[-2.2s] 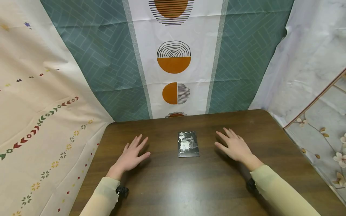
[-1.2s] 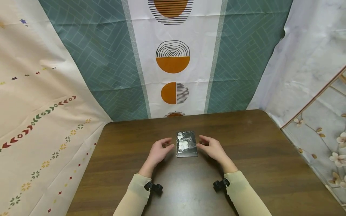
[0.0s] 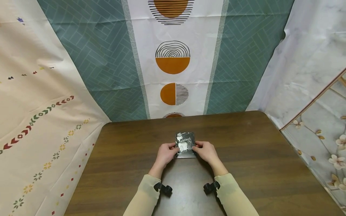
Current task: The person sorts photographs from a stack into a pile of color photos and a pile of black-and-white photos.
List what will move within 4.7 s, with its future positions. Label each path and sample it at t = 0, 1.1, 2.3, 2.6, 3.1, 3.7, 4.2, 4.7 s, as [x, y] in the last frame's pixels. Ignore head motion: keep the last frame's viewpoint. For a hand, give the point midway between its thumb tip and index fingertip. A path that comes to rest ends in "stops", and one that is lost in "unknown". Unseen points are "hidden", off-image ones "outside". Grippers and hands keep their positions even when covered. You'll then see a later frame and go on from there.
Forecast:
dark high-contrast black-and-white photo: [185, 145] [173, 141] [145, 147] [142, 147] stops
left hand: [176, 146] [163, 142] [134, 149] [131, 150] stops
right hand: [193, 145] [180, 142] [151, 149] [147, 149] [145, 150] stops

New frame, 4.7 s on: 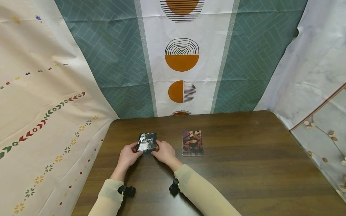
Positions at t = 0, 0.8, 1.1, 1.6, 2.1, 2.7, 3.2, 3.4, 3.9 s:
left hand: [137, 148] [146, 143] [160, 141] [177, 142] [183, 143] stops
right hand: [152, 147] [160, 141] [170, 139] [188, 138] [199, 139] [201, 142] stops

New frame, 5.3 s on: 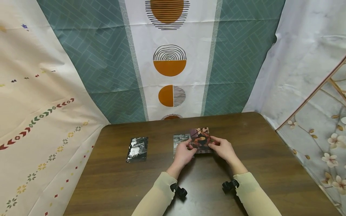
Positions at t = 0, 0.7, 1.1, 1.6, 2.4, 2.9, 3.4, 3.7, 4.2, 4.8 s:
warm red and purple color photo: [201, 140] [218, 141] [224, 142] stops
left hand: [192, 144] [210, 146] [216, 147] [219, 149] [219, 150] [220, 149] [219, 147] [215, 146] [202, 144] [184, 145]
right hand: [208, 141] [226, 141] [232, 142] [234, 144] [234, 144] [234, 144] [235, 144] [235, 142] [225, 140] [208, 142]

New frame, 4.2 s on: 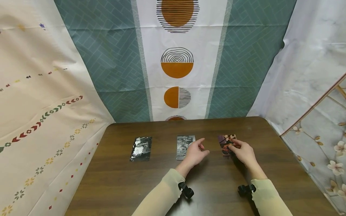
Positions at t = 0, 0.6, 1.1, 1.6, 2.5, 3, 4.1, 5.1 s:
gray black-and-white photo: [185, 147] [185, 147] [185, 147] [187, 147] [187, 147] [186, 147] [171, 143] [148, 145]
left hand: [205, 145] [188, 146] [177, 148] [176, 150] [177, 151] [177, 150] [162, 146] [137, 149]
right hand: [229, 143] [212, 144] [199, 147] [195, 148] [194, 148] [194, 148] [178, 146] [153, 148]

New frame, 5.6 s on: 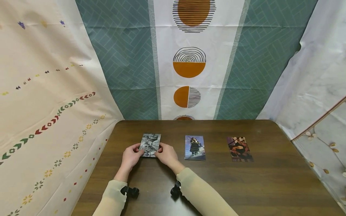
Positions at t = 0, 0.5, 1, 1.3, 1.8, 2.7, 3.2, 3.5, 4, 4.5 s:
left hand: [140, 148] [140, 149] [140, 149] [140, 149] [140, 149] [143, 146] [159, 144] [171, 145] [183, 147] [185, 148]
right hand: [155, 148] [155, 150] [155, 151] [155, 152] [155, 153] [161, 147] [173, 144] [181, 143] [192, 143] [202, 145]

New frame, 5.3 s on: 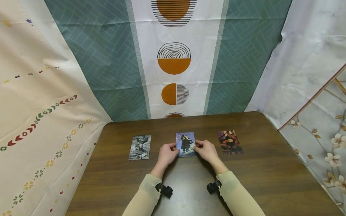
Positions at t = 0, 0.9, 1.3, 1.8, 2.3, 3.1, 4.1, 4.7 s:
blue color photo of a figure in dark clothes: [186, 145] [186, 142] [185, 141] [190, 140] [205, 140] [224, 141] [229, 142] [230, 142]
left hand: [176, 148] [176, 146] [176, 145] [181, 145] [196, 145] [217, 147] [223, 150] [223, 149]
right hand: [193, 145] [193, 143] [193, 142] [198, 140] [213, 141] [232, 141] [238, 141] [237, 142]

